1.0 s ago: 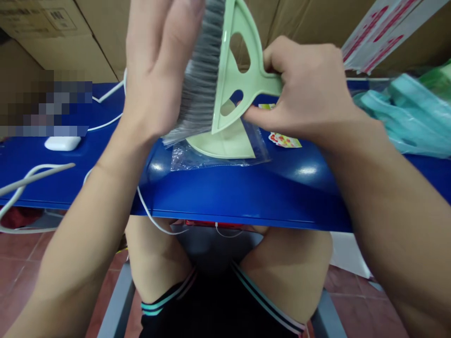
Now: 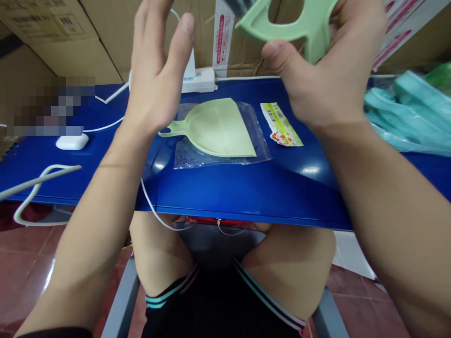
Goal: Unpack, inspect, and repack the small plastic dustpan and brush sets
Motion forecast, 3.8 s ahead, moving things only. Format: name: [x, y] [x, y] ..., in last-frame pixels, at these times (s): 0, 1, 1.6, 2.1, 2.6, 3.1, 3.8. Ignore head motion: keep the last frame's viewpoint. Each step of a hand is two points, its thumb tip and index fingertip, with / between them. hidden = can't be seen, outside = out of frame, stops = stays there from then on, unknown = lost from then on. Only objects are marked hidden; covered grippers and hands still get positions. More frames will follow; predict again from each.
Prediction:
green hand brush with gray bristles: [275, 11] [262, 14] [253, 22] [261, 14] [262, 15] [258, 19] [251, 25]
left hand: [193, 32]/outside outside/[187, 48] outside/[165, 28] [172, 17]/[167, 32] [174, 19]/[175, 43] [173, 29]/[170, 23] [168, 32]/[162, 27]
right hand: [262, 47]/[296, 24] [239, 65]/[277, 49] [234, 80]/[277, 60] [241, 72]/[284, 55] [241, 73]/[286, 55] [240, 73]/[291, 54] [237, 76]/[285, 55]

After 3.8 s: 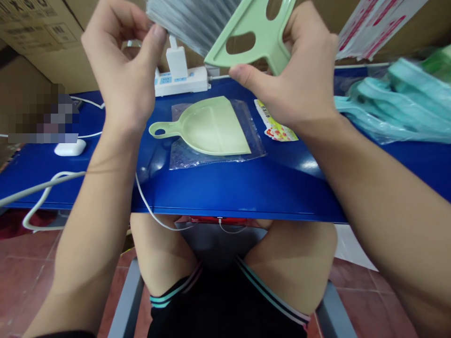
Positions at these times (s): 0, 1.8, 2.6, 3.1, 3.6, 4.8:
green hand brush with gray bristles: [234, 23] [226, 31] [225, 33] [226, 32] [229, 33] [230, 29]
left hand: [154, 36]/[147, 31] [162, 10]/outside [166, 38]/[144, 15] [161, 23]/[141, 19] unknown
right hand: [226, 74]/[271, 51] [220, 89]/[258, 67] [217, 92]/[259, 67] [216, 91]/[259, 67] [223, 86]/[265, 60] [226, 86]/[257, 60]

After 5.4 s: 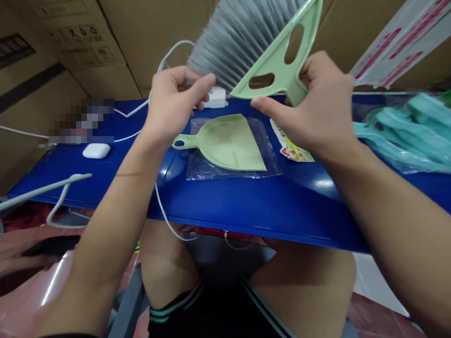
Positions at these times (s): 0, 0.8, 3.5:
green hand brush with gray bristles: [271, 49] [273, 43] [235, 89]
left hand: [215, 76]/[206, 96] [204, 57]/[205, 60] unknown
right hand: [244, 105]/[279, 90] [241, 108]/[278, 91] [229, 138]/[254, 107]

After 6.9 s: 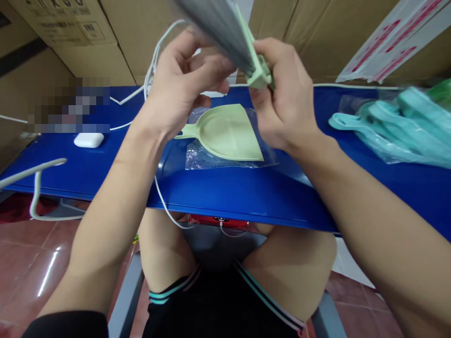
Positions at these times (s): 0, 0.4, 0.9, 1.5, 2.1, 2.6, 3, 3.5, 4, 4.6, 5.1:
green hand brush with gray bristles: [236, 38] [238, 49] [230, 52] [239, 54] [241, 56] [234, 28] [229, 82] [226, 119] [225, 122] [225, 120] [227, 124]
left hand: [236, 64]/[223, 58] [217, 30]/[209, 53] [187, 9]/[201, 35] [212, 37]/[206, 53] [209, 37]/[198, 59] [193, 5]/[196, 51] [180, 106]/[181, 113] [182, 99]/[187, 116] [187, 128]/[190, 119] [184, 133]/[193, 121] [187, 132]/[194, 119]
right hand: [254, 81]/[242, 50] [241, 87]/[234, 64] [237, 105]/[233, 64] [252, 92]/[238, 69] [251, 93]/[234, 74] [281, 35]/[292, 37] unknown

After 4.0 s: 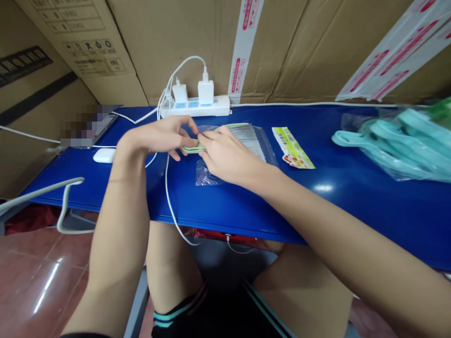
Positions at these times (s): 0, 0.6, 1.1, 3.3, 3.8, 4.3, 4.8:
green hand brush with gray bristles: [233, 139] [233, 137] [234, 141] [226, 100] [227, 101] [230, 117] [234, 122]
light green dustpan: [231, 144] [235, 150] [235, 147] [231, 111] [231, 113] [232, 127] [239, 132]
yellow-green paper label: [292, 148] [292, 148] [292, 148] hidden [293, 136] [273, 128] [251, 119]
left hand: [197, 145]/[199, 136] [194, 149]/[202, 137] [197, 148]/[202, 136] [194, 88]/[195, 93] [191, 98]/[192, 90] [197, 102]/[199, 101] [202, 110]/[202, 109]

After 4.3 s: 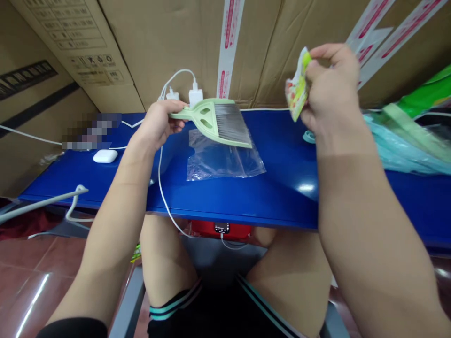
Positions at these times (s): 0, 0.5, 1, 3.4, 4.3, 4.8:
green hand brush with gray bristles: [216, 121] [219, 125] [215, 120] [294, 138] [253, 123] [232, 90]
light green dustpan: [216, 129] [221, 133] [218, 127] [302, 141] [259, 128] [235, 96]
yellow-green paper label: [251, 129] [231, 122] [224, 117] [316, 123] [271, 113] [251, 87]
clear plastic bag: [224, 155] [224, 155] [224, 155] [229, 138] [216, 106] [212, 59]
left hand: [186, 109]/[189, 108] [191, 116]/[192, 115] [185, 113]/[187, 111] [232, 147]/[229, 151] [231, 122]/[237, 115] [194, 82]/[207, 91]

